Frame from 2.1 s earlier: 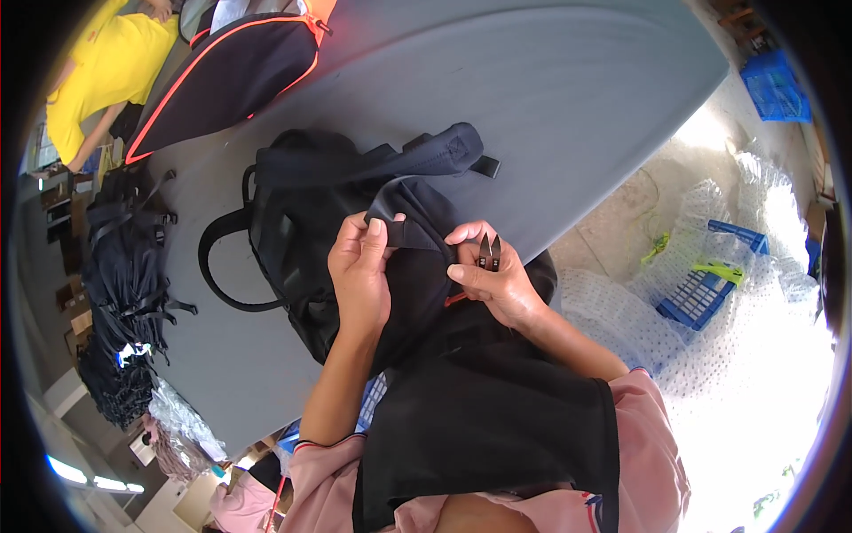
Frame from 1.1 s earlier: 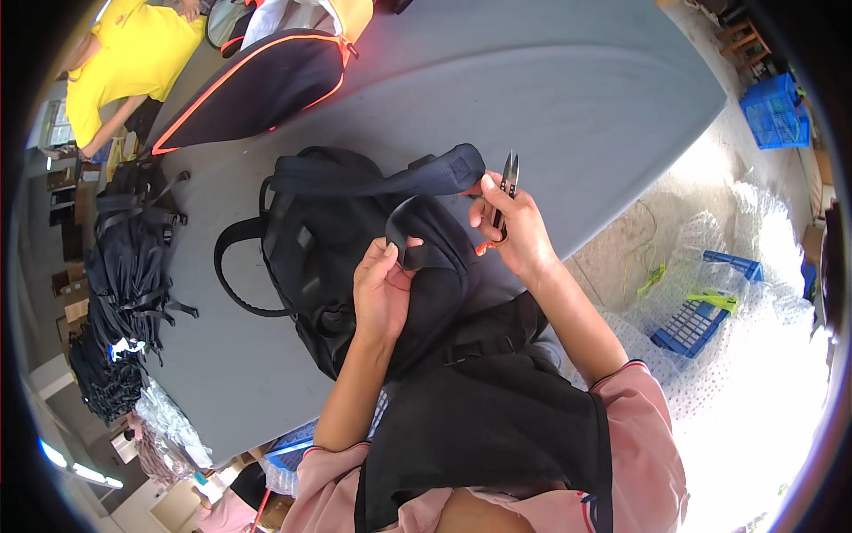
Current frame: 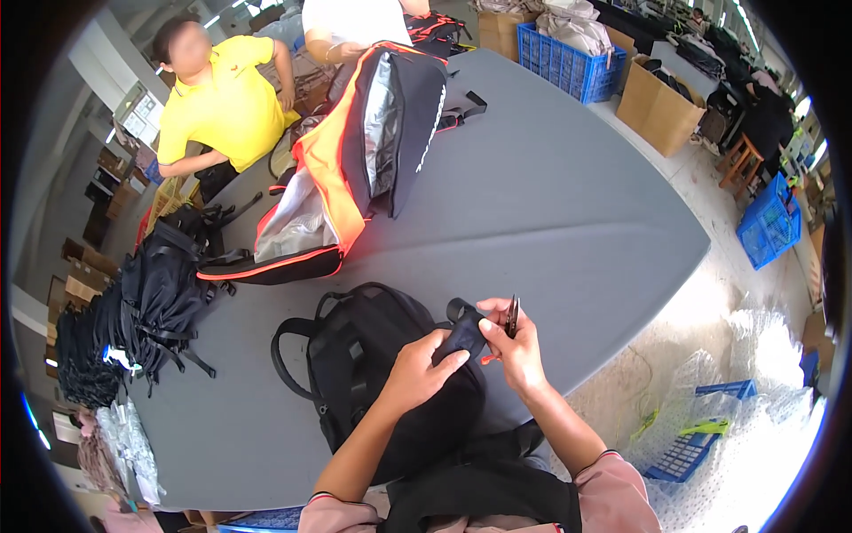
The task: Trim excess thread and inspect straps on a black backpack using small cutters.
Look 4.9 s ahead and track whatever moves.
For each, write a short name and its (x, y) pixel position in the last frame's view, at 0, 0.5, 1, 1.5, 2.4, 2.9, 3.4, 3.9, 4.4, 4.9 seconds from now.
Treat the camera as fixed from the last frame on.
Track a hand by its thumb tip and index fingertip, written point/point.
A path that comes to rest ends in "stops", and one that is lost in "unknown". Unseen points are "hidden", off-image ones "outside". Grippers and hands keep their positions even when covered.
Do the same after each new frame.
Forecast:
small thread snips with orange cord: (511, 320) (489, 314) (490, 349) (470, 360) (469, 362) (469, 365) (467, 370) (507, 365) (468, 359) (487, 351)
left hand: (464, 352)/(454, 343) (459, 359)/(449, 346) (442, 358)/(437, 336) (440, 366)/(433, 353) (442, 368)/(437, 345) (439, 367)/(430, 365) (436, 370)/(437, 353) (422, 366)/(441, 358) (422, 363)/(429, 343) (444, 365)/(432, 328)
right hand: (482, 319)/(480, 309) (465, 318)/(456, 319) (468, 342)/(465, 333) (467, 366)/(470, 351) (465, 366)/(469, 353) (464, 368)/(468, 355) (463, 377)/(466, 363) (481, 355)/(478, 342) (441, 378)/(448, 365) (462, 357)/(465, 346)

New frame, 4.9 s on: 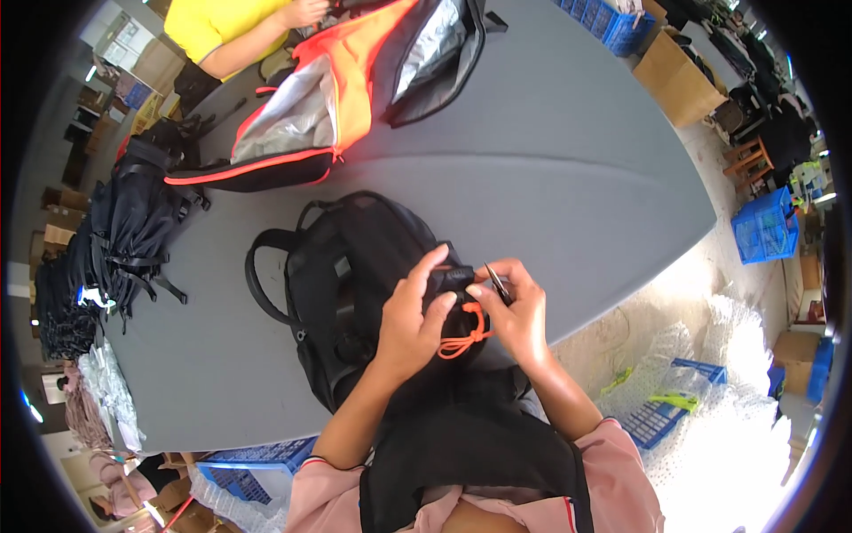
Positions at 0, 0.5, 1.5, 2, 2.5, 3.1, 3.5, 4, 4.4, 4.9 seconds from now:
black backpack: (375, 296) (365, 297) (372, 297) (375, 298) (378, 300) (391, 311) (387, 304) (375, 312) stops
small thread snips with orange cord: (499, 285) (482, 285) (490, 272) (475, 266) (502, 274) (474, 354) (438, 355) (418, 317) (526, 333) (510, 295)
left hand: (452, 297)/(441, 252) (465, 299)/(456, 248) (443, 275)/(408, 221) unknown
right hand: (471, 289)/(474, 277) (498, 285)/(486, 274) (476, 276)/(485, 256) (474, 272)/(479, 254) (482, 280)/(489, 264) (472, 353)/(474, 339) (428, 350)/(419, 330) (402, 333)/(402, 315) (507, 354)/(493, 322) (491, 317)/(482, 286)

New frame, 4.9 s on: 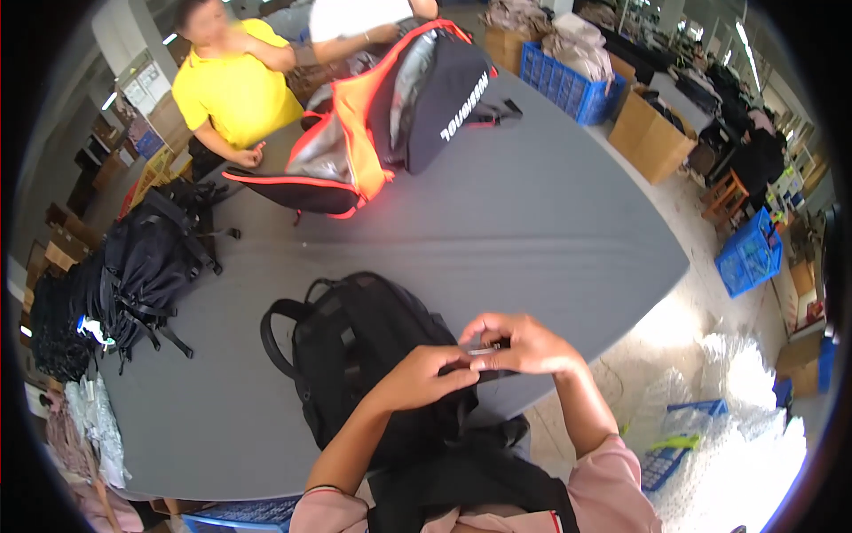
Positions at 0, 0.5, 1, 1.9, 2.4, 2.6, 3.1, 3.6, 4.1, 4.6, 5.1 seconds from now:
black backpack: (375, 365) (399, 364) (400, 378) (431, 359) (436, 357) (437, 353) (421, 353) (426, 353) (421, 354) (424, 355) (413, 355)
small thread snips with orange cord: (490, 346) (541, 337) (538, 387) (554, 350) (575, 320) (549, 361) (531, 387) (549, 334) (547, 359) (537, 354) (539, 346)
left hand: (473, 378)/(478, 358) (490, 392)/(493, 379) (511, 397)/(510, 381) (535, 352)/(538, 355) (537, 340)/(538, 341) (525, 331)/(528, 324) (504, 337)/(513, 316) (509, 342)/(520, 314) (503, 339)/(505, 311) (504, 344)/(506, 312) (488, 336)/(495, 319)
right hand: (475, 365)/(467, 342) (527, 342)/(532, 337) (530, 393)/(539, 389) (556, 355)/(560, 341) (559, 328)/(562, 315) (541, 352)/(540, 333) (529, 378)/(517, 352) (533, 341)/(534, 345) (537, 364)/(544, 348) (536, 361)/(543, 347) (533, 355)/(539, 341)

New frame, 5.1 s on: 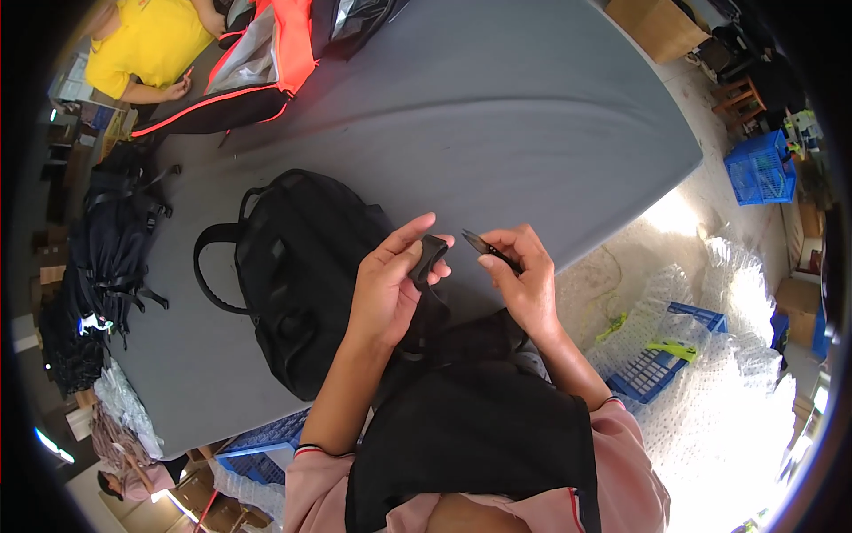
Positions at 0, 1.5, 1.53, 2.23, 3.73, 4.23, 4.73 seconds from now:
black backpack: (322, 278) (296, 287) (296, 287) (307, 295) (256, 306) (271, 294) (295, 289)
small thread snips with orange cord: (491, 252) (559, 228) (570, 223) (387, 293) (233, 113) (258, 120) (351, 189)
left hand: (415, 243)/(427, 216) (387, 283)/(384, 253) (346, 287)/(336, 258) (240, 316)/(214, 305) (165, 317)/(166, 299) (178, 298)/(178, 282) (200, 319)/(193, 309)
right hand: (483, 264)/(490, 245) (521, 213)/(520, 205) (531, 209)/(528, 203) (380, 308)/(375, 279) (226, 136)/(233, 129) (250, 143)/(256, 137) (328, 216)/(347, 178)

